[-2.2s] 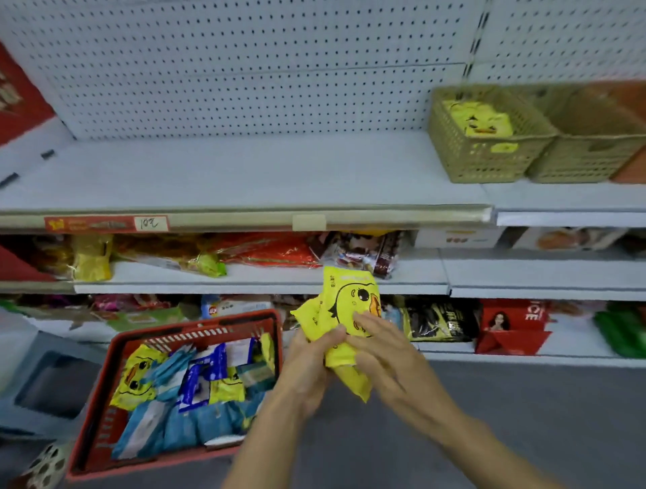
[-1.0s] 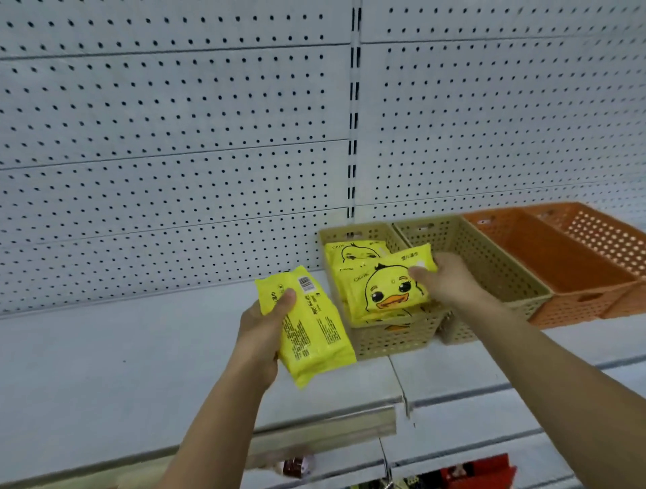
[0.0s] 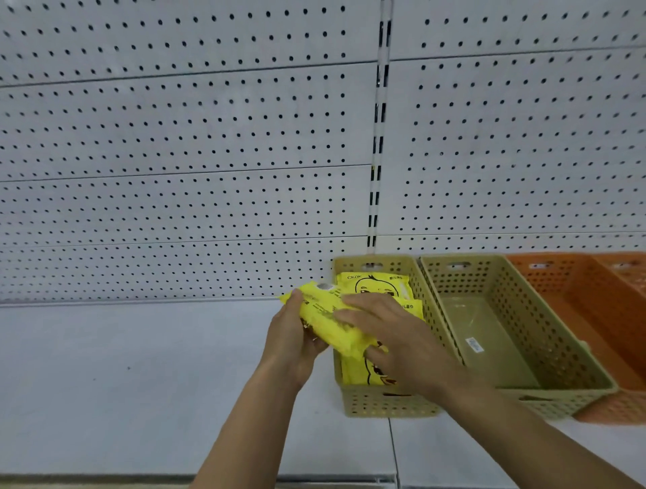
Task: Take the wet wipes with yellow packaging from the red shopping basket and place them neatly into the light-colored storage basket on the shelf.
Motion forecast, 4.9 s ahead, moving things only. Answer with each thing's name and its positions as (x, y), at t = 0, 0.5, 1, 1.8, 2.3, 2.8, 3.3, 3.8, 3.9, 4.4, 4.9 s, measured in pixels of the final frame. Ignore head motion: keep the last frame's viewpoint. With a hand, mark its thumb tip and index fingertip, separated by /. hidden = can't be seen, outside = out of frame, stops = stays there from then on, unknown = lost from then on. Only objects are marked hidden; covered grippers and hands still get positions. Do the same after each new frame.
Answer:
yellow duck wet wipes pack: (331, 318) (384, 271) (367, 274) (377, 275) (368, 280) stops
left hand: (297, 289)/(323, 293) (332, 262)/(330, 285) (362, 253)/(353, 252) (354, 331)/(340, 290) (348, 339)/(347, 313) outside outside outside outside outside outside
right hand: (359, 342)/(331, 306) (416, 259)/(404, 265) (390, 232)/(381, 249) (353, 291)/(352, 275) (356, 335)/(367, 313) outside outside outside outside outside outside

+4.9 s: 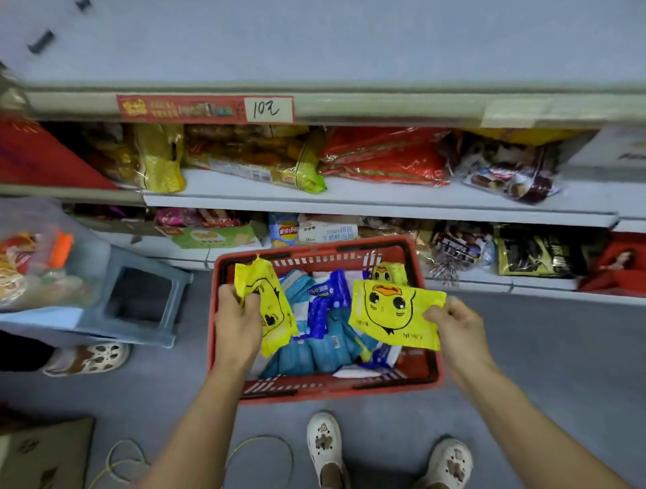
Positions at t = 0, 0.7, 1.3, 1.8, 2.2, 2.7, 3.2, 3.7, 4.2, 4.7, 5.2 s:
yellow duck wet wipes pack: (397, 314) outside outside outside outside outside stops
yellow duck wet wipes pack: (264, 305) outside outside outside outside outside outside outside outside outside outside
left hand: (249, 294)/(249, 298) outside outside outside outside outside outside outside outside outside outside
right hand: (422, 313)/(427, 319) outside outside outside outside outside outside outside outside outside outside

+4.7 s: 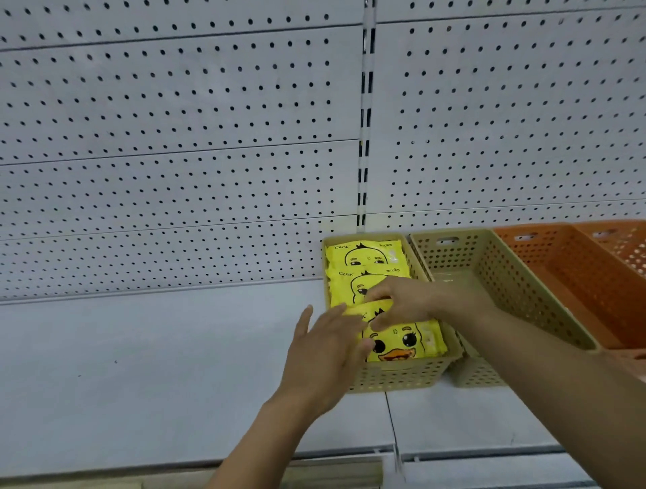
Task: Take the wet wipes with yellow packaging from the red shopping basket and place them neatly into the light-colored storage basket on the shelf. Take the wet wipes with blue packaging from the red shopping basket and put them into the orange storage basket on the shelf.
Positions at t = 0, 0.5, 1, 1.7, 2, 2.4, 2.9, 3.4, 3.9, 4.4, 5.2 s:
yellow duck wet wipes pack: (396, 333) (376, 335) (386, 333) stops
light blue wet wipes pack: outside outside outside outside outside outside outside outside outside outside (580, 268)
light blue wet wipes pack: outside outside outside outside outside outside outside outside outside outside (506, 337)
left hand: (376, 336)/(371, 316) (378, 376)/(365, 328) outside/(291, 466) outside outside outside outside outside outside outside (490, 299)/(479, 291)
right hand: (368, 326)/(363, 307) (376, 334)/(385, 313) outside outside outside outside outside outside outside outside (591, 264)/(587, 256)

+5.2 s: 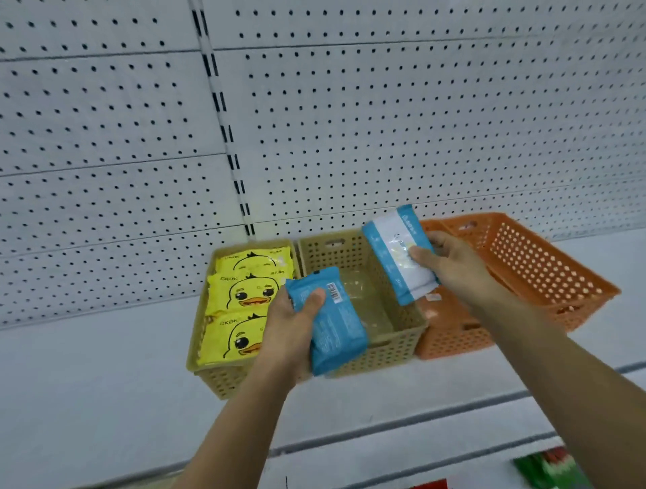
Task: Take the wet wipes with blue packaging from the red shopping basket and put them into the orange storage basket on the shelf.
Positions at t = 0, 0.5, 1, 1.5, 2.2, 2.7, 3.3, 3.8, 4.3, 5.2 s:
light blue wet wipes pack: (401, 254) (412, 266) (403, 269) (416, 270) stops
light blue wet wipes pack: (327, 320) (373, 272) (368, 265) (407, 228) (415, 294) (418, 289) (430, 291) stops
left hand: (321, 289)/(318, 282) (366, 245)/(360, 244) (350, 242)/(348, 242) (379, 226)/(384, 236) (426, 276)/(405, 246) (429, 277)/(401, 255) (410, 444)/(392, 395) outside outside outside
right hand: (410, 250)/(409, 243) (408, 260)/(402, 256) (411, 263)/(398, 260) (421, 219)/(419, 218) (433, 291)/(438, 272) (420, 292)/(416, 280) (451, 458)/(441, 411) outside outside outside

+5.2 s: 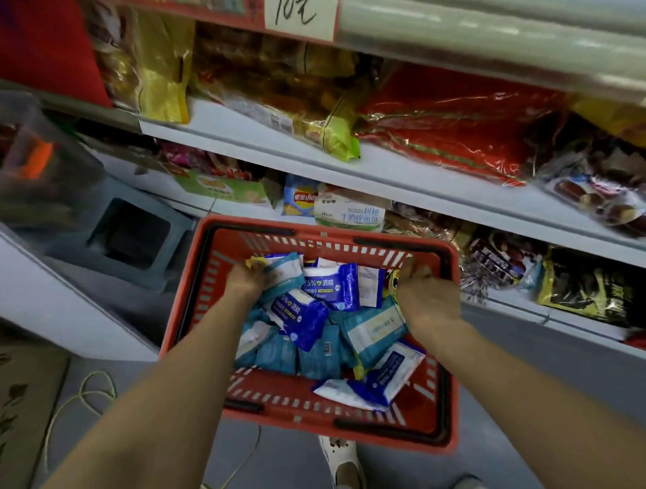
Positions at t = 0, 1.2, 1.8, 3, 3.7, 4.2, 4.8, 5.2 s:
yellow duck wet wipes pack: (395, 282) (462, 324) outside hidden outside outside stops
yellow duck wet wipes pack: (257, 265) (325, 313) outside hidden hidden hidden outside outside
left hand: (261, 266)/(256, 271) (253, 285)/(267, 298) outside unknown
right hand: (415, 286)/(413, 251) (501, 328)/(494, 320) outside unknown

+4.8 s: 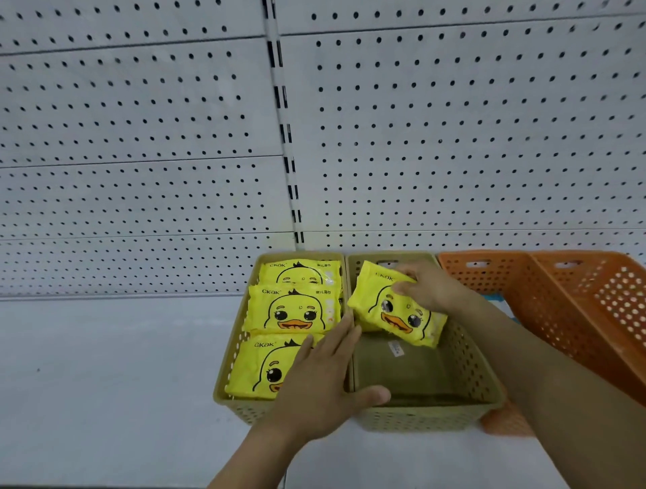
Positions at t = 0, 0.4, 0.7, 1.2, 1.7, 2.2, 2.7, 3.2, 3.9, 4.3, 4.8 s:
yellow duck wet wipes pack: (398, 305) (400, 342) (394, 344) (400, 348) (402, 361) stops
left hand: (389, 389)/(359, 316) (386, 388)/(360, 317) (385, 385)/(359, 318) (386, 402)/(357, 329) (348, 454)/(344, 383) outside outside outside outside outside outside
right hand: (392, 283)/(387, 281) (383, 326)/(377, 322) (383, 365)/(365, 321) (371, 382)/(375, 343) (375, 442)/(385, 403) outside outside outside outside outside outside

